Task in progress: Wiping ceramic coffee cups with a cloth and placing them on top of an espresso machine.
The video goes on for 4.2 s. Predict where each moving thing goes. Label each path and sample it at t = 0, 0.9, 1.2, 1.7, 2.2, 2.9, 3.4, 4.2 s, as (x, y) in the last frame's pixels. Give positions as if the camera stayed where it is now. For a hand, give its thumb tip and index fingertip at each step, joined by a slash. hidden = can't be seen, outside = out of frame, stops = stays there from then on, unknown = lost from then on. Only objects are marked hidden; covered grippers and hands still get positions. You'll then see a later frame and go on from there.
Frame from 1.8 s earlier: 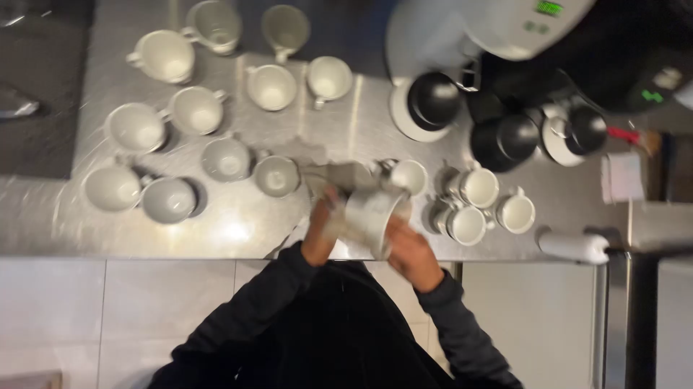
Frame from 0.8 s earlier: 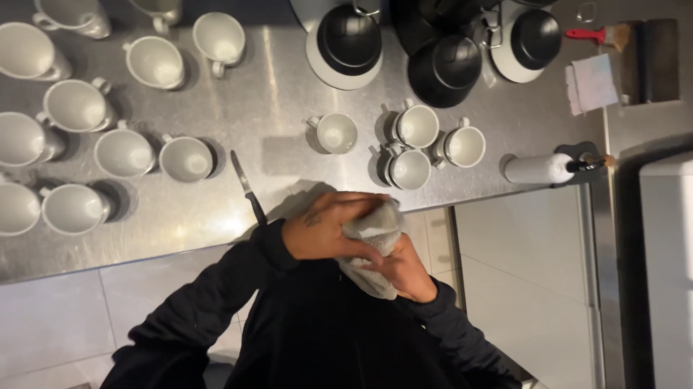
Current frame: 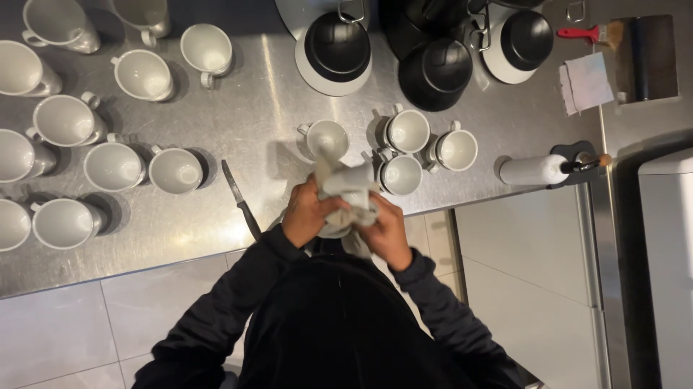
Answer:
grey cloth: (344, 214) (290, 163) (286, 118) (303, 221) (344, 241) (348, 247) (360, 157) (408, 179)
white spray bottle: (539, 171) (539, 171) (539, 171) (539, 171) (539, 171) (539, 171) (539, 171) (524, 140)
white ceramic cup: (351, 186) (349, 147) stops
white ceramic cup: (206, 50) (206, 50) (254, 62) (239, 180) (349, 214) (316, 193) (354, 217) (419, 218)
left hand: (343, 199)/(341, 175) (257, 159)/(273, 143) (261, 123)/(268, 117) (297, 148)/(301, 137) (355, 184)/(339, 179) (303, 175)/(321, 175) (319, 180)/(337, 182) (389, 190)/(410, 194)
right hand: (354, 221)/(353, 200) (328, 155)/(311, 111) (282, 82)/(268, 61) (318, 192)/(301, 173) (345, 224)/(342, 219) (376, 255)/(371, 238) (444, 231)/(450, 218) (543, 123)/(570, 127)

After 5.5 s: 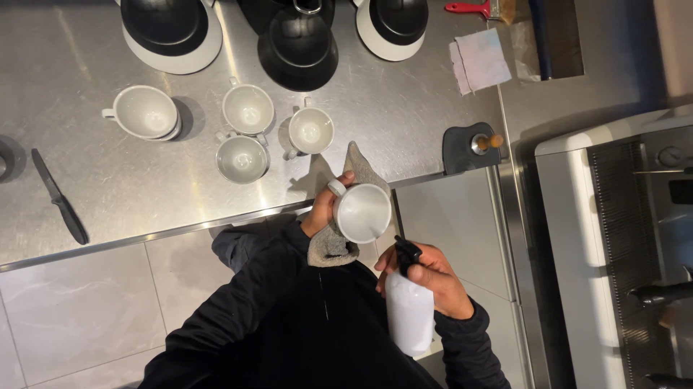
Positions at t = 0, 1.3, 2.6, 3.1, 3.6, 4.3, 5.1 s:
grey cloth: (334, 244) (308, 193) (100, 358) (91, 322) (92, 293) (108, 284) (119, 293)
white spray bottle: (409, 303) (418, 138) (343, 203) stops
white ceramic cup: (362, 212) (303, 240) outside outside outside outside (68, 257)
left hand: (341, 177)/(358, 185) (293, 194)/(311, 199) (12, 275)/(4, 262) (18, 216)/(34, 222) (24, 213)/(45, 218) (63, 202)/(92, 199) (104, 190)/(116, 193)
right hand: (417, 270)/(393, 271) (422, 128)/(448, 113) (147, 300)/(143, 267) (139, 298)/(142, 253) (97, 291)/(103, 242) (115, 294)/(105, 256) (160, 272)/(146, 245)

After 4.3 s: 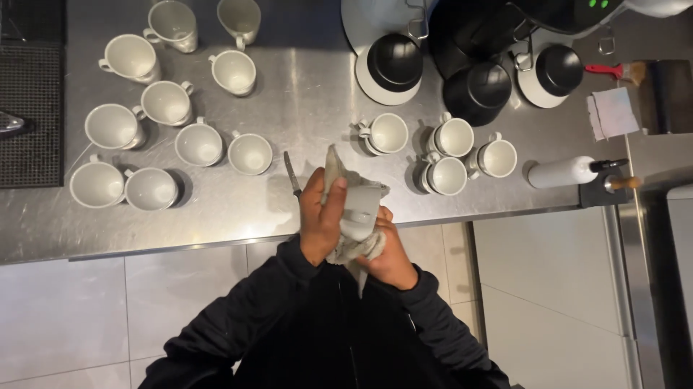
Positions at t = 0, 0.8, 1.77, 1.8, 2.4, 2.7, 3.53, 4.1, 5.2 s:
grey cloth: (352, 246) (344, 259) (352, 275) (351, 271) (390, 252) (282, 210) outside (225, 290) (287, 198)
white ceramic cup: (361, 209) (373, 209) (371, 216) (368, 218) (337, 224) (303, 278) (107, 135) outside outside
white ceramic cup: (250, 153) (250, 153) (250, 153) (250, 153) (250, 153) (250, 153) (250, 153) (250, 153) (296, 154)
left hand: (341, 182)/(346, 184) (357, 178)/(354, 183) (353, 185)/(358, 186) (351, 181)/(359, 184) (320, 176)/(334, 193) (280, 223)/(306, 227) outside (208, 279)/(231, 263) (287, 157)/(291, 140)
right hand: (348, 257)/(346, 227) (355, 252)/(354, 227) (355, 248)/(359, 237) (355, 250)/(360, 238) (424, 241)/(422, 216) (332, 319)/(327, 229) (114, 165)/(106, 112) (228, 250)/(229, 240) (311, 185)/(309, 174)

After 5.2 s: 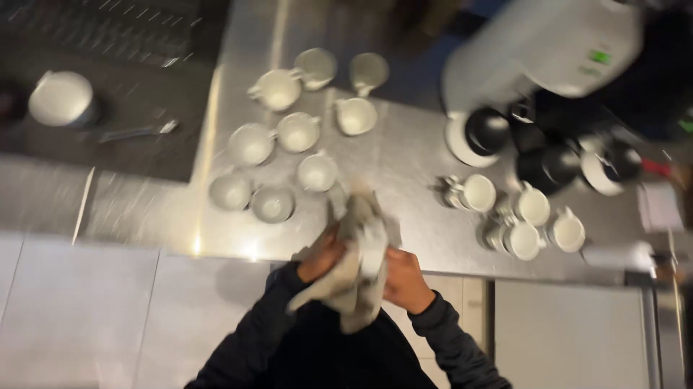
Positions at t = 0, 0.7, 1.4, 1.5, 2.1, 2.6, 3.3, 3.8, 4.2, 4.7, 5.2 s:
grey cloth: (349, 276) (371, 279) (410, 227) (407, 223) (390, 236) (330, 195) (413, 268) (431, 270) (412, 226) (390, 231) (294, 250)
white ceramic cup: (371, 244) (426, 258) (439, 202) (443, 196) (453, 202) (465, 208) (465, 208) (465, 208) hidden hidden hidden
white ceramic cup: (316, 173) (316, 173) (316, 173) (316, 173) (316, 173) (336, 174) (428, 234) (453, 235) (445, 199) (445, 199) (453, 220)
left hand: (354, 238)/(355, 220) (399, 265)/(408, 233) (412, 228)/(415, 217) (391, 229)/(397, 226) (358, 221)/(367, 211) (328, 218)/(330, 214) (416, 252)/(415, 209) (420, 247)/(423, 224) (393, 229)/(397, 222) (383, 239)/(386, 230) (281, 266)/(292, 247)
right hand: (371, 265)/(370, 254) (384, 280)/(391, 266) (425, 234)/(423, 227) (426, 229)/(425, 226) (386, 241)/(394, 230) (344, 190)/(342, 181) (396, 276)/(396, 257) (427, 283)/(423, 268) (432, 244)/(432, 240) (422, 224)/(421, 217) (310, 241)/(300, 220)

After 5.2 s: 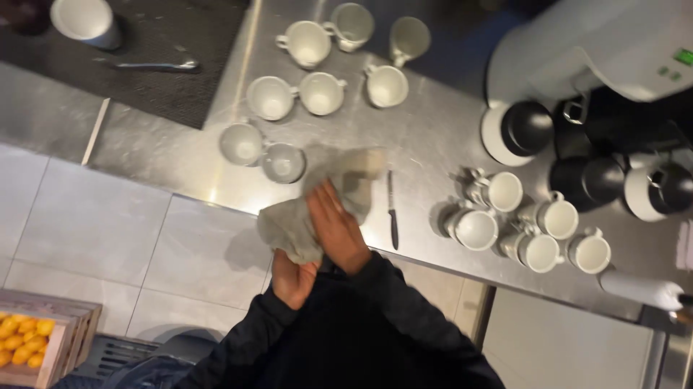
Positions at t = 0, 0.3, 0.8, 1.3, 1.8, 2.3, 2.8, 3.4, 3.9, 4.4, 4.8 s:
grey cloth: (298, 221) (289, 204) (347, 235) (379, 218) (416, 256) (418, 239) (416, 241) (387, 185) (402, 205) (209, 220) (193, 213)
white ceramic cup: (283, 163) (294, 161) (371, 205) (420, 238) (411, 284) (413, 271) (418, 252) (422, 161) (424, 199) stops
white ceramic cup: (240, 144) (240, 144) (240, 144) (240, 144) (240, 144) (240, 144) (240, 144) (240, 144) (240, 144) (240, 144) (212, 188)
left hand: (281, 234)/(296, 218) (264, 220)/(284, 207) (344, 246)/(356, 196) (392, 220)/(395, 206) (402, 264)/(411, 232) (422, 253)/(432, 240) (421, 240)/(424, 224) (362, 182)/(360, 183) (363, 200)/(381, 193) (185, 242)/(202, 217) (161, 220)/(190, 203)
right hand: (316, 215)/(311, 191) (300, 188)/(300, 184) (346, 247)/(359, 225) (379, 264)/(386, 249) (393, 281)/(385, 244) (394, 270)/(395, 251) (399, 268)/(392, 261) (406, 186)/(412, 168) (447, 212)/(450, 196) (254, 204)/(237, 165) (229, 220)/(218, 203)

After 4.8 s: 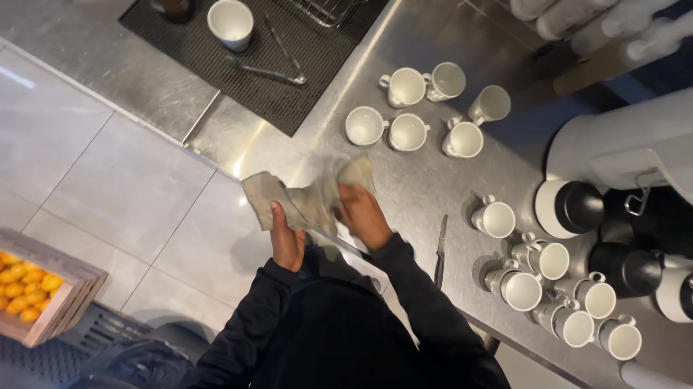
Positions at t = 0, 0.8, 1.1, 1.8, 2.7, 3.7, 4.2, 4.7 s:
grey cloth: (303, 200) (431, 225) (448, 252) (486, 268) (488, 235) (448, 188) (499, 222) (508, 234)
white ceramic cup: (325, 178) (469, 280) (526, 282) (561, 322) (625, 232) outside stops
white ceramic cup: (463, 139) (463, 139) (463, 139) (463, 139) (463, 139) (494, 165) (512, 253) (513, 288)
left hand: (273, 204)/(291, 192) (453, 255)/(459, 243) (488, 289)/(483, 254) (471, 279)/(470, 280) (465, 233)/(474, 243) (424, 190)/(417, 193) (496, 239)/(497, 236) (514, 262)/(522, 250)
right hand: (340, 208)/(333, 191) (425, 291)/(425, 279) (464, 289)/(454, 287) (499, 336)/(495, 331) (504, 227)/(513, 225) (468, 182)/(478, 170) (481, 271)/(489, 259) (491, 283)/(490, 267)

